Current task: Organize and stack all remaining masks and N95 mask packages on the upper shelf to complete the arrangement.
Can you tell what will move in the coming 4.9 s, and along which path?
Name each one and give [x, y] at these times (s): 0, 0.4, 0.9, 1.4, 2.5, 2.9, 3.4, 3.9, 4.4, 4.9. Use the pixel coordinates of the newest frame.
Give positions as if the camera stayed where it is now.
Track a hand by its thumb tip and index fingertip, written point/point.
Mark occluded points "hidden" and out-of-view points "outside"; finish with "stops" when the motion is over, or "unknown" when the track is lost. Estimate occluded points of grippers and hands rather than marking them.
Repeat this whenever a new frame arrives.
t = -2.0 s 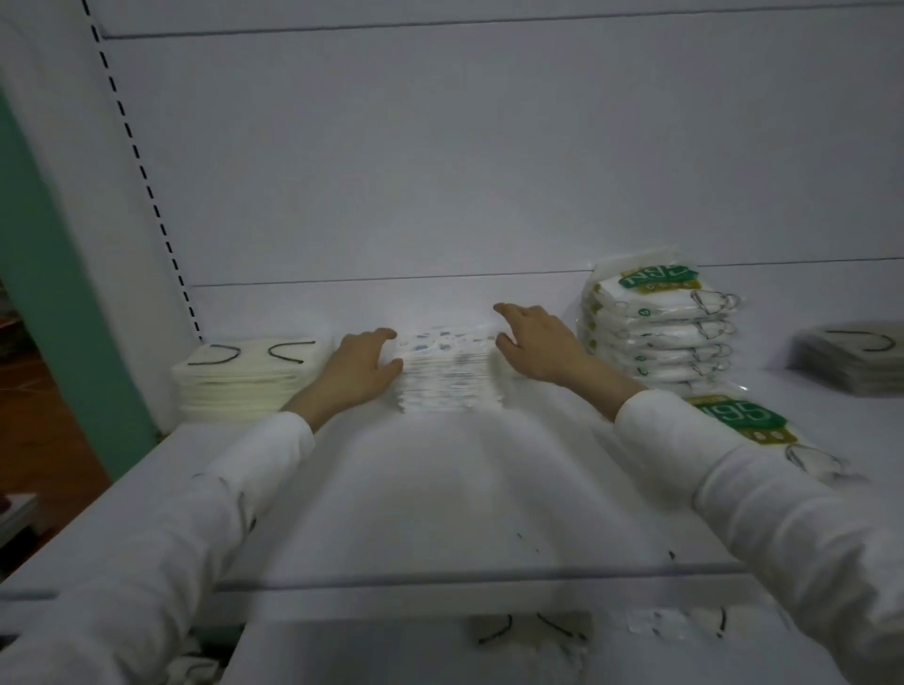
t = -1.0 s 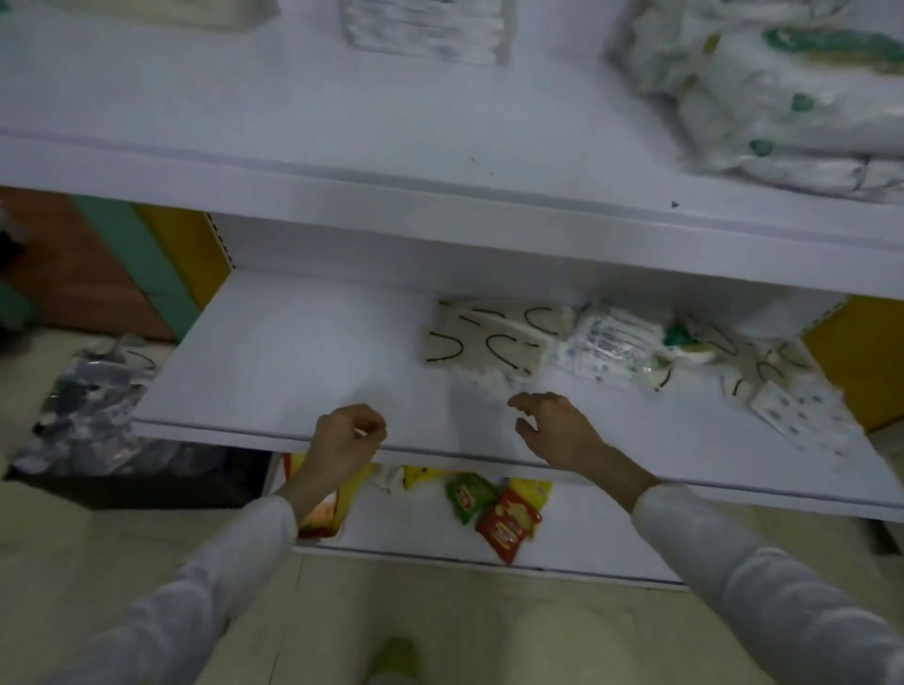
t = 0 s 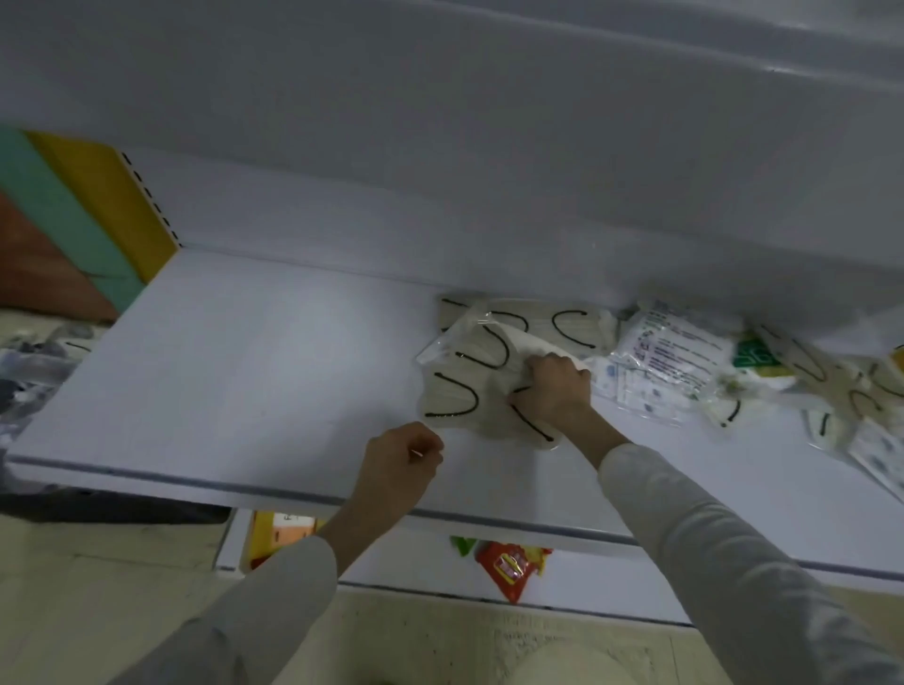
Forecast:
gray-beige wrapped mask with black loops: [473, 400] [453, 392] [410, 448] [372, 447] [445, 442] [432, 434] [517, 402] hidden hidden hidden
gray-beige wrapped mask with black loops: [544, 326] [544, 326] [544, 326] [526, 336] [538, 355] [569, 324] [522, 419] [557, 518] hidden hidden
cream wrapped mask with black loops: [508, 367] [529, 366] [492, 374] [471, 387] stops
left hand: [432, 451]/[440, 451] [457, 413]/[456, 423] [416, 437]/[402, 415] [366, 436]/[363, 419] [430, 425]/[421, 425] [411, 424]/[406, 427] [463, 346]/[483, 356] [567, 486]/[521, 393] unknown
right hand: [517, 389]/[528, 369] [480, 404]/[477, 391] [523, 376]/[537, 390] [538, 343]/[546, 312] [542, 366]/[550, 336] [572, 325]/[581, 312] [496, 404]/[513, 383] [554, 505]/[537, 427] unknown

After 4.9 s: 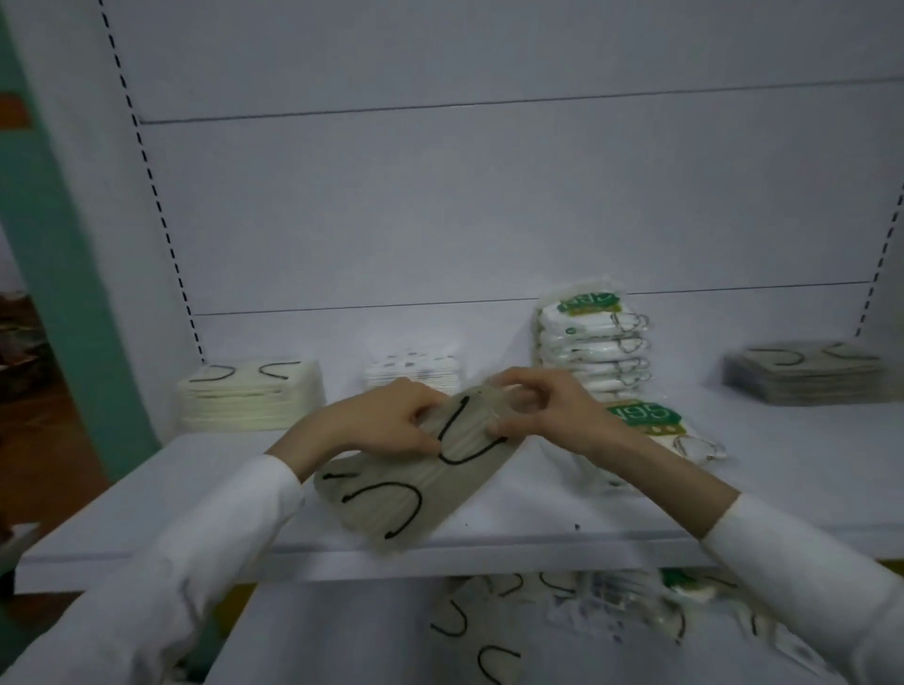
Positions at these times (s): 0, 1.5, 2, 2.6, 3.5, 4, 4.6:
gray-beige wrapped mask with black loops: [421, 473] [467, 454] [881, 474] outside [819, 347] stops
gray-beige wrapped mask with black loops: [412, 473] [466, 457] [878, 477] outside [817, 351] stops
left hand: [443, 444]/[442, 438] [375, 455]/[382, 439] [727, 448]/[735, 428] [867, 349]/[880, 337] [758, 344]/[757, 348] [753, 334]/[737, 323] outside
right hand: [488, 432]/[482, 402] [559, 464]/[556, 455] outside outside [865, 338]/[863, 339] [881, 317]/[876, 311] outside

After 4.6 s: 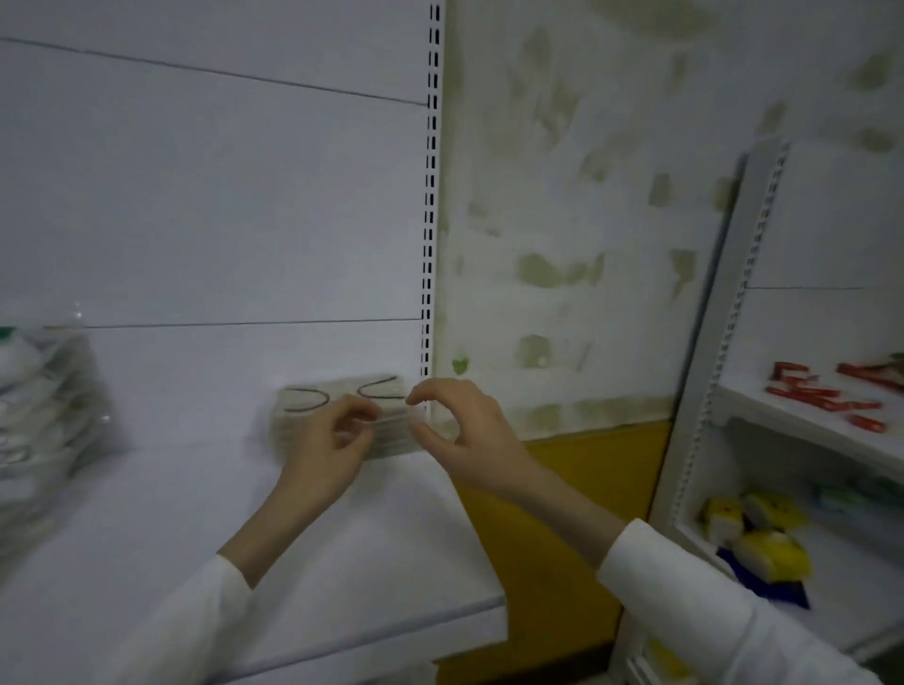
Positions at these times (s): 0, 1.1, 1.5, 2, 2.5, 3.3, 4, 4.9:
white wrapped mask with blue pattern: outside outside outside outside outside outside outside [300, 522]
white wrapped mask with blue pattern: outside outside outside outside outside outside outside [303, 523]
left hand: [367, 428]/[383, 415] outside outside outside outside outside outside [228, 536]/[233, 499]
right hand: [414, 418]/[411, 400] outside outside outside outside outside outside [337, 511]/[337, 467]

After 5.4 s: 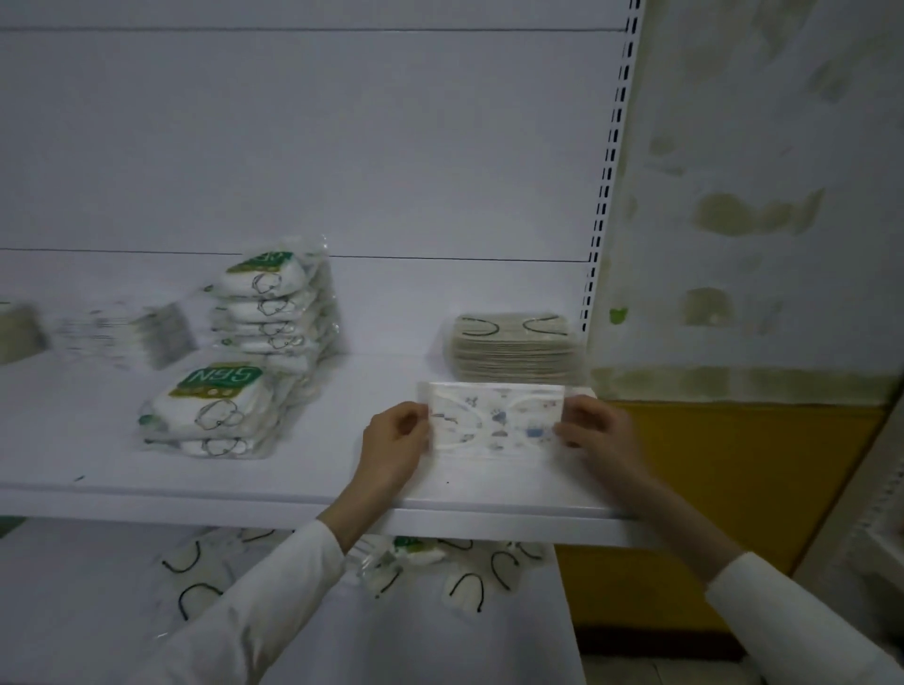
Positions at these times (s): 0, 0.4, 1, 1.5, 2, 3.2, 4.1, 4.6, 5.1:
white wrapped mask with blue pattern: [496, 419] [408, 399] outside outside [100, 287] [119, 305] stops
white wrapped mask with blue pattern: [496, 422] [408, 402] outside outside [98, 292] [53, 302] hidden hidden hidden
cream wrapped mask with black loops: [192, 579] [192, 579] [192, 579] [192, 579] [192, 579] [192, 579] [192, 579] [195, 573] [134, 592]
left hand: [424, 417]/[437, 418] [322, 408]/[338, 390] outside outside [37, 281]/[41, 277] [4, 322]/[10, 322] [11, 661]/[3, 659] [88, 641]/[91, 639] [134, 610]/[141, 608]
right hand: [551, 428]/[552, 419] [476, 396]/[472, 370] [81, 432]/[68, 412] [11, 380]/[9, 367] [152, 284]/[159, 279] [79, 311]/[91, 298] [123, 662]/[120, 665] [217, 597]/[241, 582] [153, 621]/[159, 617]

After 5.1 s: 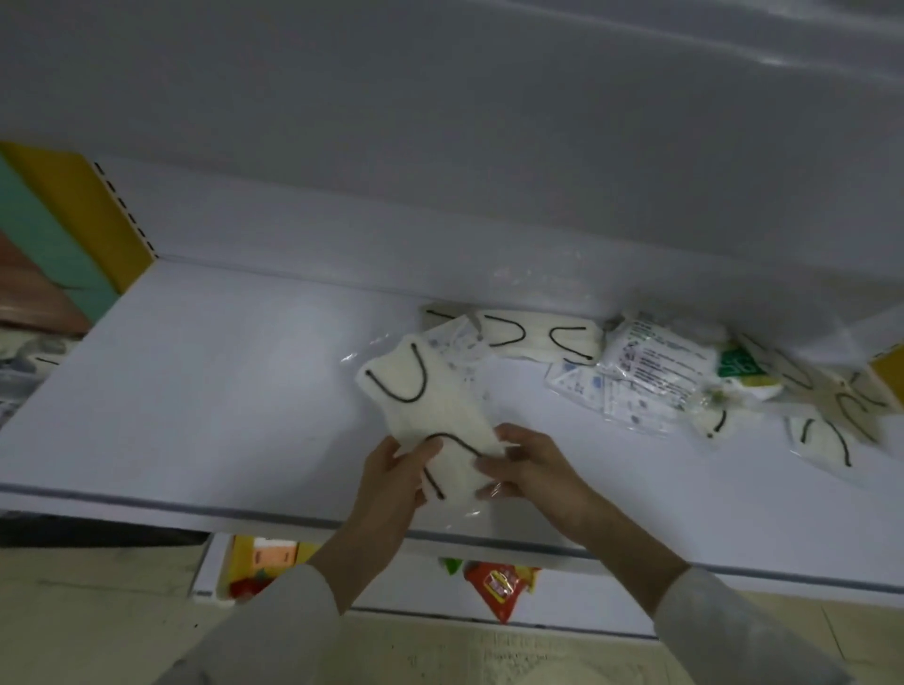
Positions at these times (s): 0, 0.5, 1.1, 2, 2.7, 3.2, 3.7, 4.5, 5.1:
cream wrapped mask with black loops: [428, 417] [365, 428] [376, 439] [555, 497] hidden outside hidden outside outside
cream wrapped mask with black loops: [538, 336] [518, 338] [547, 370] [583, 462] hidden outside hidden outside outside
left hand: [437, 442]/[438, 438] [356, 457]/[359, 423] [366, 468]/[367, 433] [539, 537]/[539, 420] unknown
right hand: [474, 459]/[473, 452] [518, 361]/[533, 348] [558, 362]/[568, 355] [568, 432]/[597, 428] unknown

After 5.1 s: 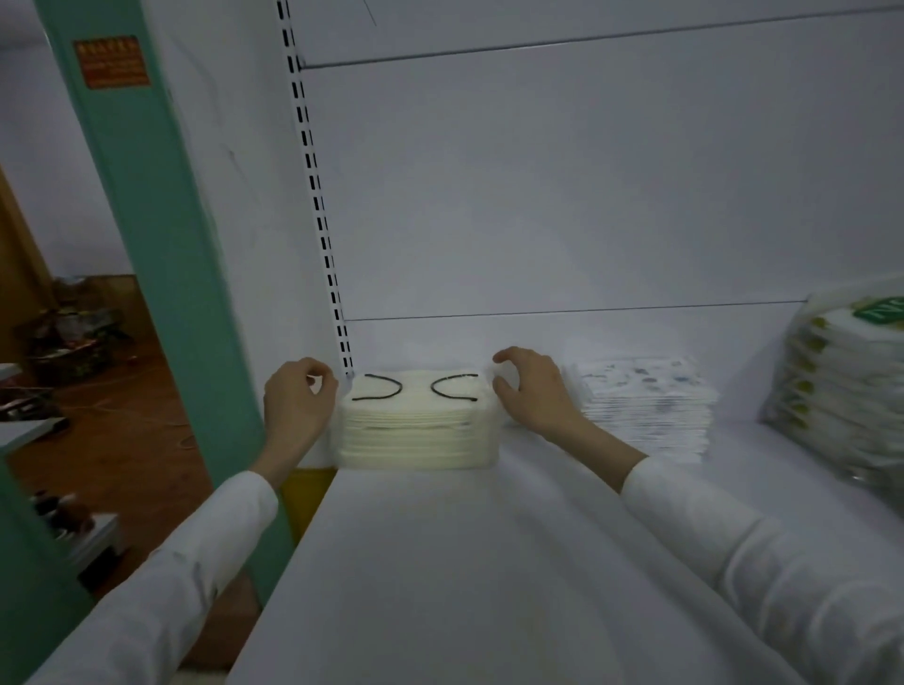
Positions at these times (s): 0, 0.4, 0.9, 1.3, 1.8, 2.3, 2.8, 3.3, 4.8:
left hand: [326, 374]/[329, 373] [432, 455]/[436, 447] outside outside outside outside outside outside [714, 581]/[714, 546]
right hand: [497, 376]/[498, 356] [591, 443]/[577, 414] outside outside outside/[659, 655] outside outside outside [894, 587]/outside

